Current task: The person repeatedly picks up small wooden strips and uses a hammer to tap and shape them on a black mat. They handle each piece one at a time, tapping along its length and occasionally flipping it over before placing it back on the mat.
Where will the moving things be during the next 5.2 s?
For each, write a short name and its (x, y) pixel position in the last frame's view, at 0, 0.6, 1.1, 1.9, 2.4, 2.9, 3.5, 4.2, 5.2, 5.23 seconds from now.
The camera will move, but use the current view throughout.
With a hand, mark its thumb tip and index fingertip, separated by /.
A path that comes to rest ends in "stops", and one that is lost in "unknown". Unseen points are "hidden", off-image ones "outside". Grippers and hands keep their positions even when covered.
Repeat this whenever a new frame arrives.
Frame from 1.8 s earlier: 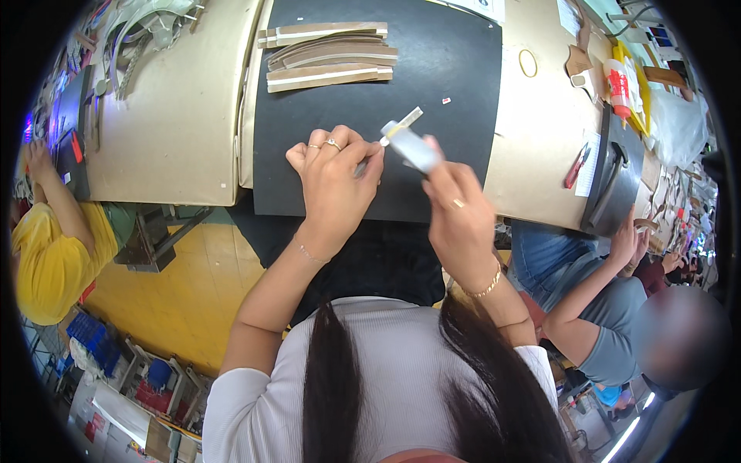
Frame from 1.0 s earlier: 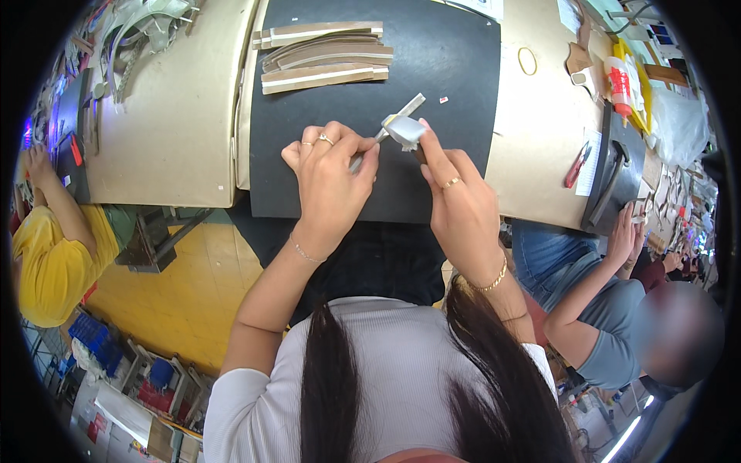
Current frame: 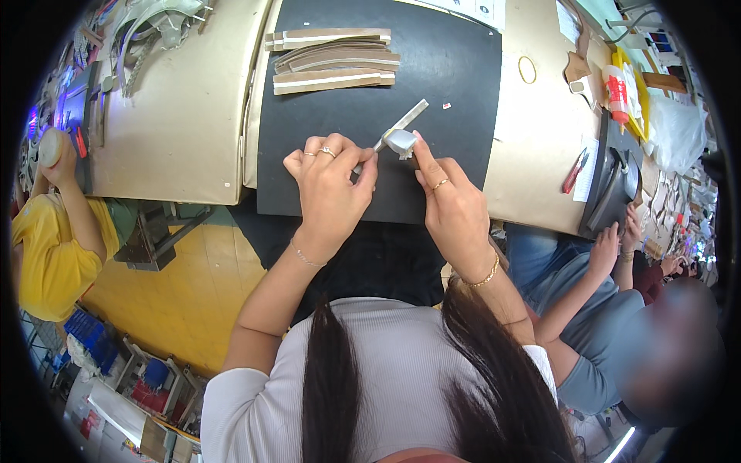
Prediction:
hammer with wooden handle: (402, 142) (398, 140) (401, 142) (387, 152) (405, 164) (401, 156) (391, 168) (367, 167) (423, 141) (406, 138)
narrow folded beige strip: (391, 132) (403, 121) (402, 122) (398, 126) (398, 127) (400, 123) (396, 128) (398, 128) (394, 136) (408, 118)
left hand: (371, 158)/(367, 156) (381, 152)/(374, 150) (371, 160)/(366, 157) (370, 159)/(365, 159) (364, 166)/(359, 164) (365, 167)/(359, 165) (362, 171)/(358, 166) (347, 178)/(345, 169) (380, 181)/(387, 149) (380, 179)/(386, 147)
right hand: (420, 177)/(411, 131) (417, 175)/(410, 131) (417, 179)/(415, 134) (408, 184)/(396, 140) (410, 190)/(409, 145) (411, 190)/(410, 143) (405, 193)/(394, 148) (401, 194)/(377, 151) (429, 172)/(429, 125) (430, 169)/(428, 123)

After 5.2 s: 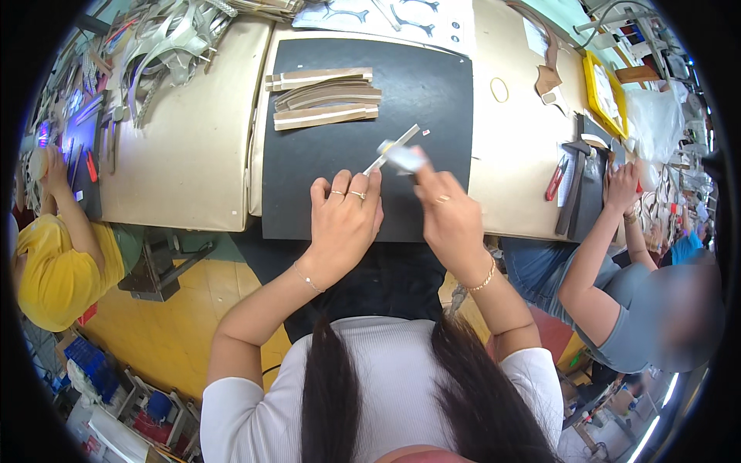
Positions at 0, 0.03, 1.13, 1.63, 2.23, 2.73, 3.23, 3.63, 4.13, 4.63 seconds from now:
hammer with wooden handle: (404, 159) (390, 158) (425, 120) (430, 106) stops
narrow folded beige strip: (382, 160) (393, 143) (390, 138) (357, 159) (351, 162) (365, 156) (380, 13) stops
tan strip with white stripe: (326, 116) (326, 116) (326, 116) (326, 116) (326, 116) (326, 116) (326, 116) (335, 115) (349, 121) (324, 127)
tan strip with white stripe: hidden hidden hidden hidden hidden hidden hidden (347, 111) (359, 116) (324, 128)
left hand: (372, 201)/(376, 171) (372, 200)/(375, 170) (387, 158)/(384, 155) (368, 156)/(373, 131) (334, 137)/(346, 129) (306, 126)/(318, 110) (333, 134)/(329, 115) (350, 122)/(349, 116) (340, 122)/(337, 114) (312, 158)/(303, 143)
right hand: (414, 188)/(409, 145) (414, 185)/(408, 143) (443, 147)/(441, 107) (439, 125)/(440, 108) (397, 194)/(383, 207) (418, 170)/(408, 176) (432, 82)/(437, 68) (434, 135)/(448, 110) (390, 140)/(394, 113) (355, 149)/(354, 123)

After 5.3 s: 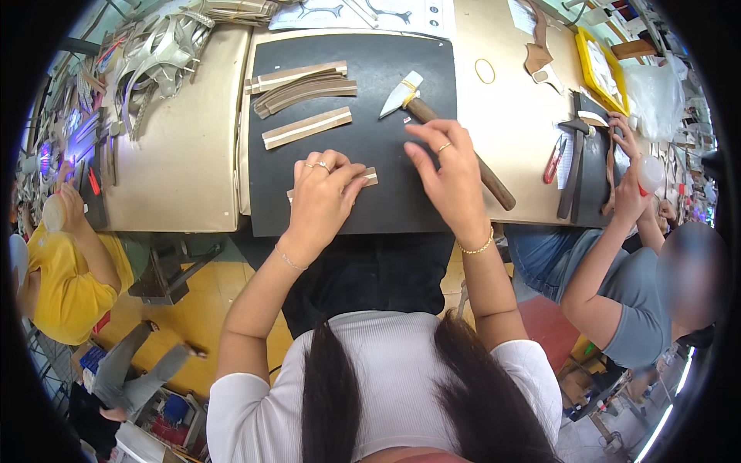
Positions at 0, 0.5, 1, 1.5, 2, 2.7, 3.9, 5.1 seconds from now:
hammer with wooden handle: (412, 102) (408, 100) (395, 171) (386, 172) (388, 171) (383, 168) (392, 177) (399, 176)
tan strip with white stripe: (337, 185) (336, 184) (336, 187) (337, 187) (361, 176) (364, 178) (334, 188) (337, 193)
right hand: (409, 151)/(412, 132) (415, 116)/(418, 86) (410, 192)/(403, 156) (405, 194)/(397, 161) (407, 193)/(398, 158) (401, 190)/(392, 156) (413, 200)/(406, 166) (413, 200)/(407, 163)

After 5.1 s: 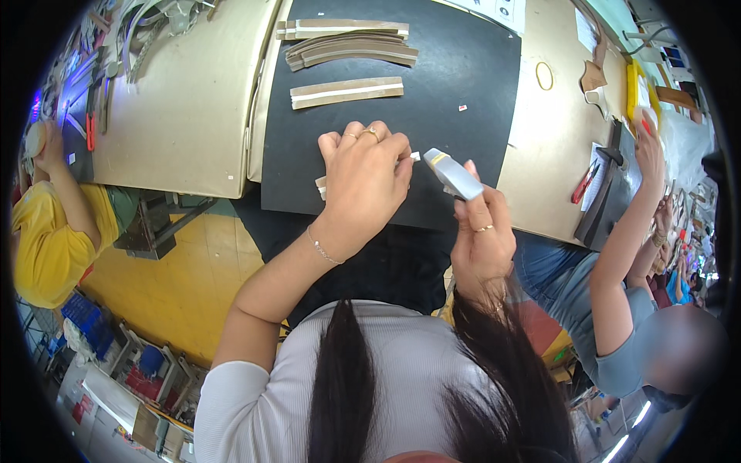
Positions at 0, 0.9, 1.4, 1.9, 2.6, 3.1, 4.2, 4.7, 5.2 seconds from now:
hammer with wooden handle: (454, 175) (439, 161) (448, 138) (485, 148) (436, 142) (439, 143) (456, 161) (429, 149) (468, 145)
tan strip with white stripe: (368, 172) (386, 172) (404, 154) (408, 153) (408, 154) (395, 158) (400, 156) (387, 166) (399, 147)
left hand: (404, 161)/(400, 160) (399, 170)/(396, 165) (413, 148)/(407, 148) (414, 149)/(408, 150) (413, 153)/(407, 149) (404, 154)/(400, 152) (406, 157)/(401, 157) (396, 164)/(391, 160) (402, 150)/(397, 149)
right hand: (451, 197)/(458, 158) (445, 187)/(452, 148) (453, 166)/(463, 125) (468, 172)/(483, 128) (448, 171)/(449, 129) (450, 171)/(454, 130) (443, 179)/(450, 136) (437, 177)/(439, 135) (454, 168)/(469, 123)

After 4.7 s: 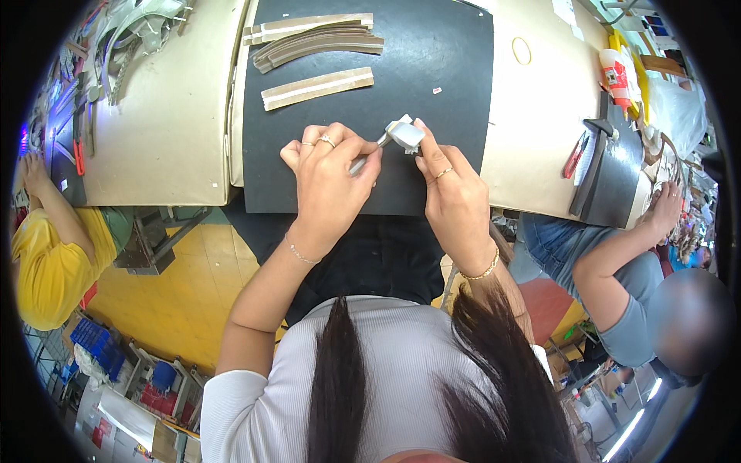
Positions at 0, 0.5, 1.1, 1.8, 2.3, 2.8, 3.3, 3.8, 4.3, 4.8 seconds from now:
hammer with wooden handle: (406, 135) (445, 127) (405, 122) (431, 116) (395, 129) (430, 114) (411, 112) (405, 121) (427, 107) (396, 128)
tan strip with white stripe: (367, 157) (378, 137) (372, 144) (376, 136) (374, 143) (384, 126) (390, 120) (382, 127) (387, 123) (393, 116)
left hand: (376, 155)/(370, 151) (381, 139)/(376, 139) (379, 143)/(372, 135) (376, 140)/(372, 140) (377, 145)/(368, 138) (377, 140)/(373, 137) (384, 132)/(376, 134) (373, 142)/(368, 138) (372, 141)/(368, 138) (364, 148)/(358, 144)
right hand: (419, 163)/(415, 121) (434, 152)/(442, 105) (416, 150)/(415, 110) (424, 153)/(427, 105) (411, 157)/(404, 114) (427, 147)/(429, 101) (427, 145)/(429, 98) (420, 146)/(416, 105) (428, 144)/(428, 95) (409, 157)/(405, 114)

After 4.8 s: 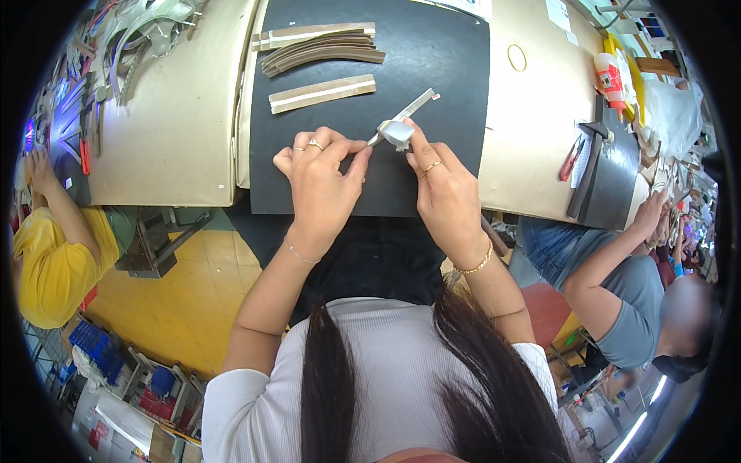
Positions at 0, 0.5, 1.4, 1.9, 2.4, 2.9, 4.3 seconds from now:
hammer with wooden handle: (397, 133) (404, 133) (416, 133) (396, 134) (408, 144) (395, 153) (384, 153)
left hand: (366, 152)/(361, 148) (364, 147)/(356, 144) (370, 155)/(363, 155) (362, 156)/(358, 151) (363, 157)/(358, 153) (361, 160)/(356, 158) (334, 176)/(334, 167)

